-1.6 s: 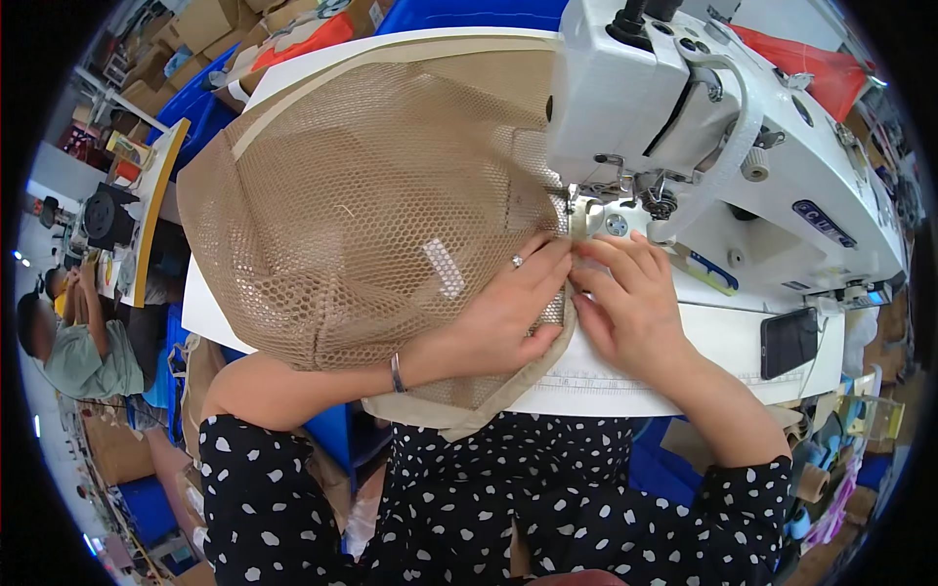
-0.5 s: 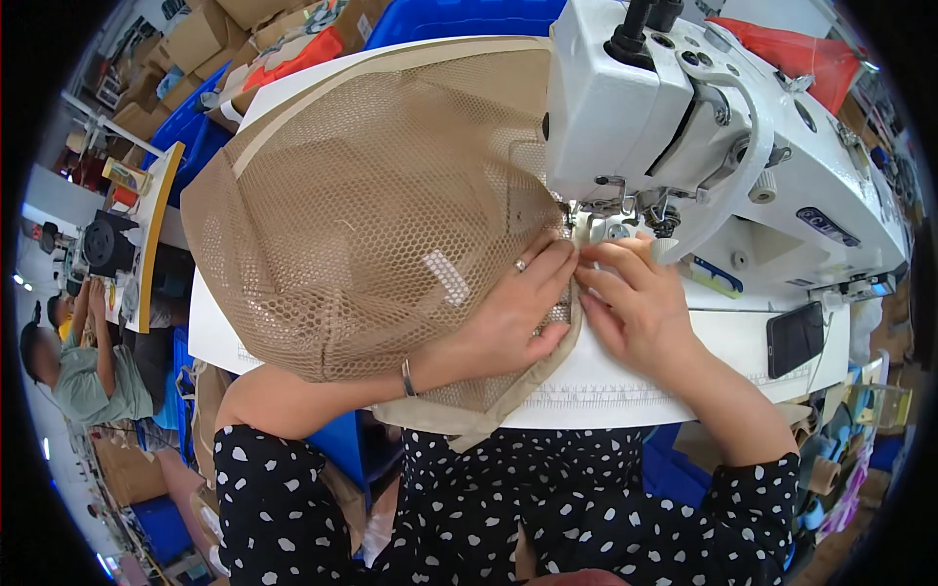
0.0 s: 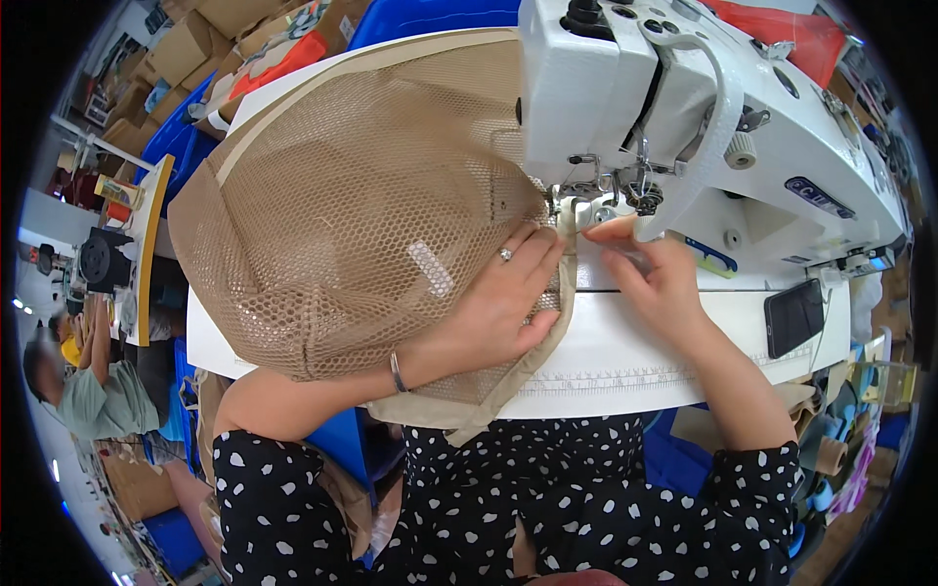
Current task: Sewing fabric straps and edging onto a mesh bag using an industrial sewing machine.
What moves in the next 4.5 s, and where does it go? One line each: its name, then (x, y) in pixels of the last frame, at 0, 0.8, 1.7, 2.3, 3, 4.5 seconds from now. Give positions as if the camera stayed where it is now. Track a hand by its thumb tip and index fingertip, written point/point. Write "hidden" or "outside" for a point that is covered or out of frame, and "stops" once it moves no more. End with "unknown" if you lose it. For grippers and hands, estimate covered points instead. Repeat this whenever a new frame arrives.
tan mesh bag with straps: (366, 220) (365, 221) (366, 211) (371, 193) (370, 184) (438, 93)
left hand: (547, 317)/(557, 243) (545, 313)/(553, 248) (543, 291)/(556, 229) (546, 268)/(555, 215) (548, 263)/(558, 212) (503, 214)/(535, 213)
right hand: (613, 258)/(597, 234) (578, 278)/(571, 250) (585, 260)/(573, 235) (588, 253)/(573, 214) (592, 256)/(578, 217) (603, 243)/(577, 217)

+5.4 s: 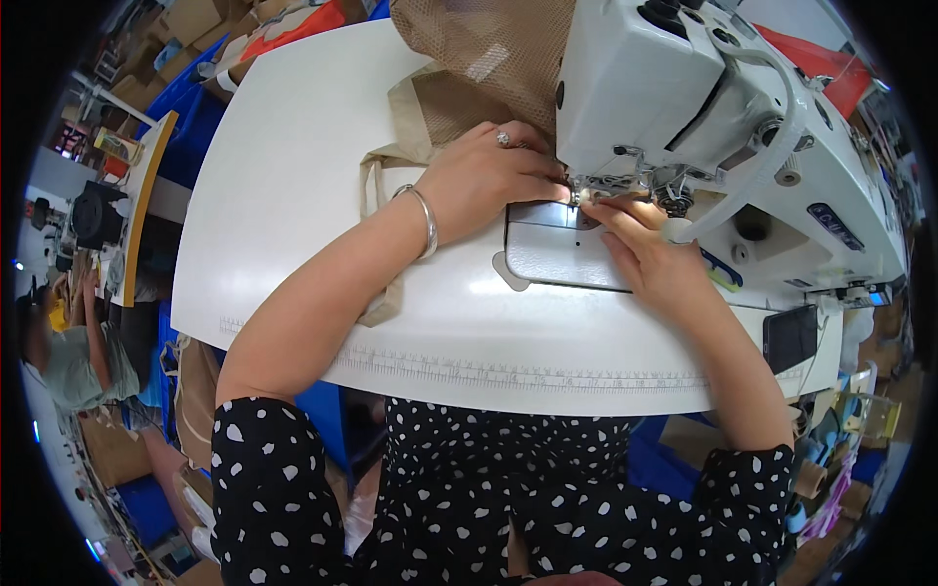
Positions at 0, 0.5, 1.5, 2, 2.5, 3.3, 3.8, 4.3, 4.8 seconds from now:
tan mesh bag with straps: (476, 73) (480, 74) (366, 200) (367, 203) (368, 193) (377, 167) (370, 155) (331, 169) (343, 173)
left hand: (528, 194)/(560, 192) (528, 188)/(557, 186) (518, 279)/(556, 244) (524, 290)/(566, 253) (533, 268)/(569, 229) (408, 346)/(448, 299) (516, 337)/(532, 298) (466, 423)/(495, 369) (527, 282)/(558, 238)
right hand: (611, 239)/(589, 208) (614, 237)/(593, 204) (613, 227)/(593, 194) (596, 251)/(572, 230) (597, 242)/(575, 217) (537, 326)/(519, 282) (566, 292)/(565, 243) (553, 330)/(533, 296) (540, 353)/(555, 322)

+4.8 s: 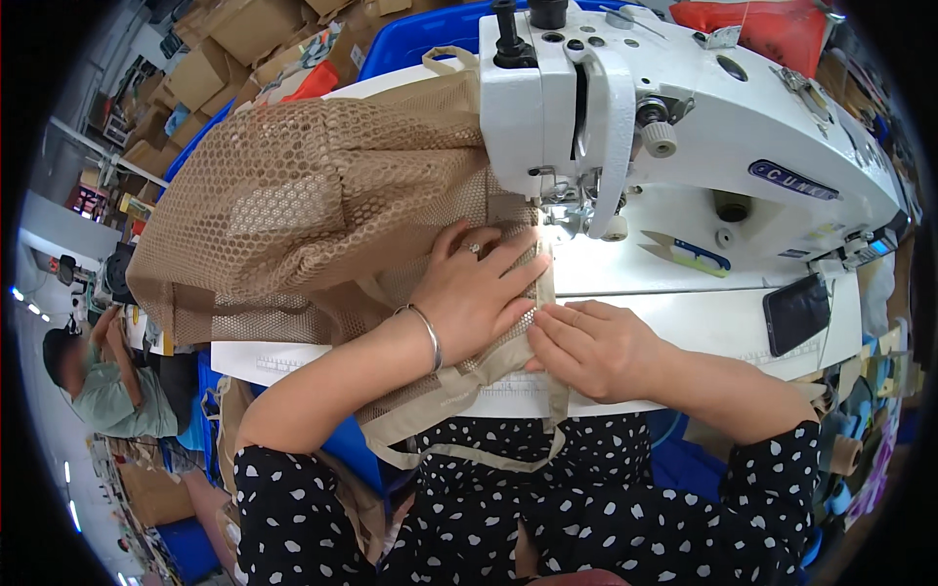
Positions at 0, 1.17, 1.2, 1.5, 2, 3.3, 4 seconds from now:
tan mesh bag with straps: (344, 227) (338, 171) (337, 171) (342, 174) (352, 168) stops
left hand: (520, 301)/(541, 257) (517, 285)/(550, 259) (517, 285)/(550, 258) (516, 297)/(552, 269) (518, 296)/(553, 272) (482, 435)/(532, 402) (506, 387)/(543, 366)
right hand: (534, 363)/(544, 333) (556, 338)/(551, 317) (557, 338)/(551, 318) (558, 337)/(550, 318) (561, 340)/(547, 322) (573, 325)/(552, 310) (568, 325)/(550, 309)

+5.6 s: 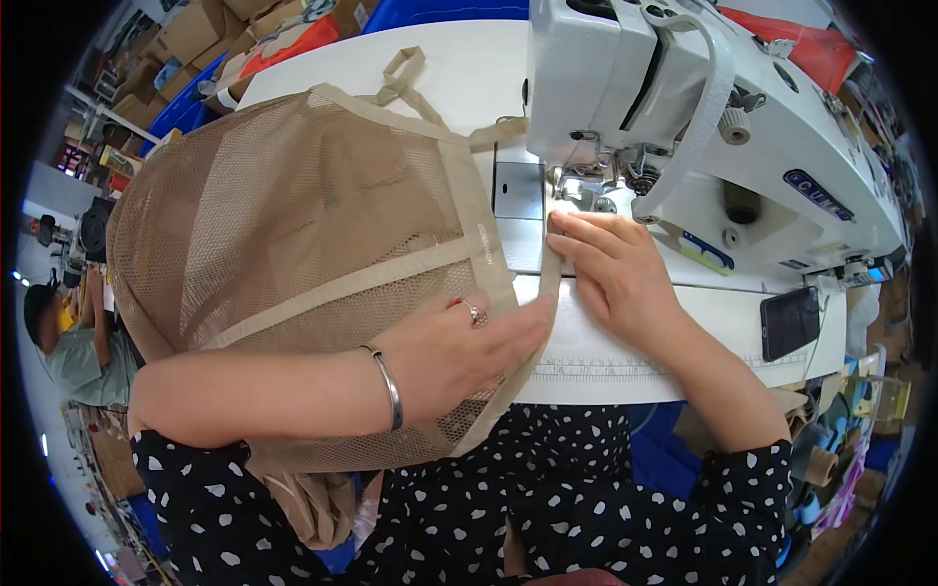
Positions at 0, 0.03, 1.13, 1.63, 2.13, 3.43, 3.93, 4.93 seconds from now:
tan mesh bag with straps: (315, 256) (315, 258) (334, 286) (340, 279) (344, 266) (365, 136) (350, 165) (334, 158)
left hand: (477, 381)/(541, 329) (479, 379)/(542, 327) (515, 308)/(545, 255) (522, 309)/(556, 250) (520, 257)/(550, 224) (519, 262)/(513, 222) (498, 283)/(502, 239) (455, 283)/(478, 246)
right hand: (584, 269)/(557, 243) (583, 268)/(557, 241) (596, 258)/(565, 227) (594, 254)/(566, 222) (586, 256)/(569, 215) (572, 250)/(541, 211) (542, 290)/(509, 222) (545, 300)/(532, 271)

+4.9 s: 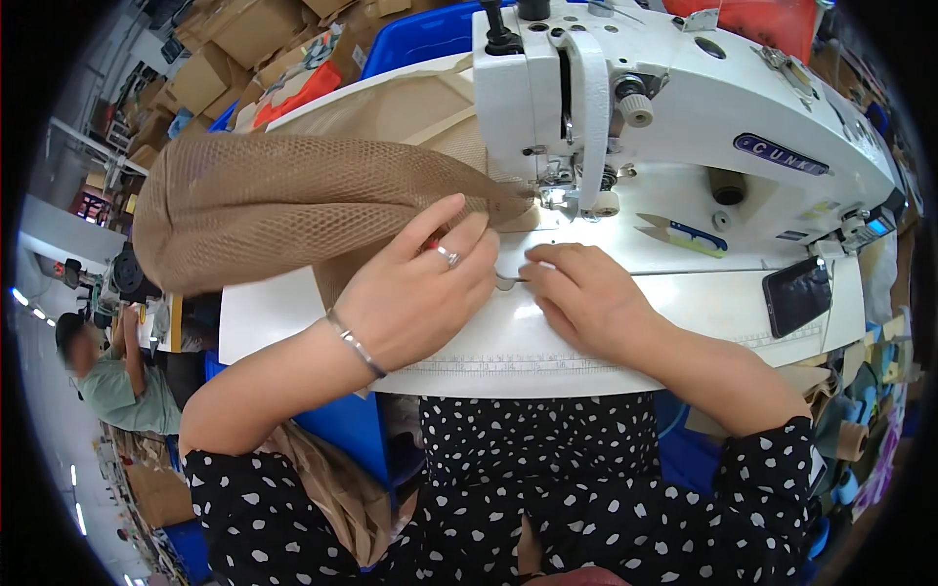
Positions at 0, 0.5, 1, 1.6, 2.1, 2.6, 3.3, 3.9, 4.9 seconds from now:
tan mesh bag with straps: (344, 198) (341, 200) (336, 275) (361, 269) (362, 262) (361, 241) (353, 228) (344, 215) (359, 183)
left hand: (460, 295)/(476, 261) (391, 310)/(406, 273) (474, 390)/(488, 365) (510, 300)/(544, 260) (520, 284)/(543, 245) (518, 267)/(541, 251) (516, 277)/(531, 247) (526, 255)/(534, 227) (379, 282)/(381, 254)
right hand: (547, 304)/(529, 278) (508, 292)/(453, 275) (494, 291)/(457, 257) (556, 339)/(535, 308) (565, 351)/(547, 326) (568, 329)/(554, 306) (566, 288)/(557, 268) (577, 261)/(558, 234) (518, 335)/(499, 248)

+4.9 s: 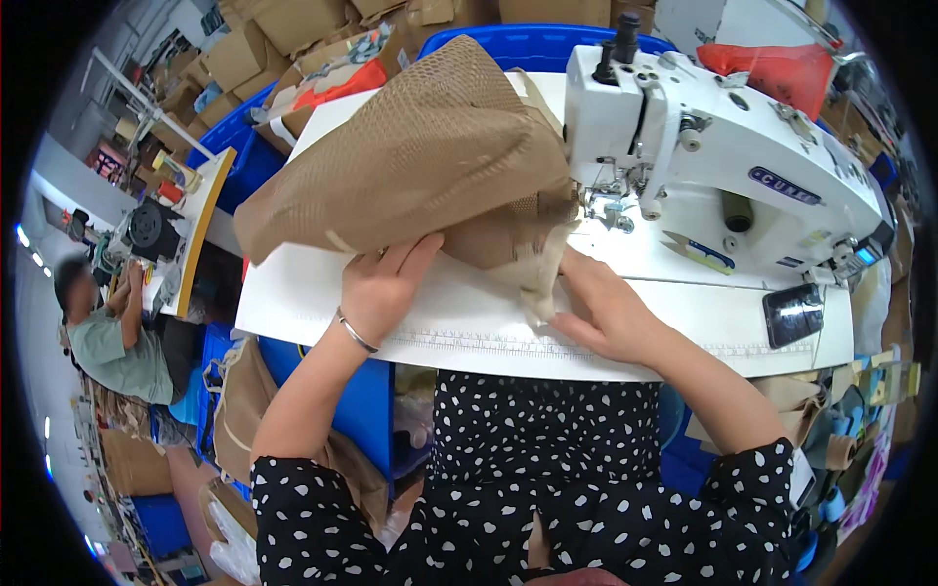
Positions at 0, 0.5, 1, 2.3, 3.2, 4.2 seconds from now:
tan mesh bag with straps: (425, 168) (442, 91) (439, 67) (401, 206) (385, 194) (392, 179)
left hand: (424, 265)/(432, 238) (437, 178)/(465, 152) (453, 155)/(500, 136) (498, 258)/(496, 215) (567, 311)/(585, 260) (550, 295)/(588, 260)
right hand: (552, 326)/(545, 244) (553, 272)/(570, 230) (458, 452)/(451, 495) (594, 338)/(581, 314) (600, 328)/(592, 311) (610, 308)/(607, 292)

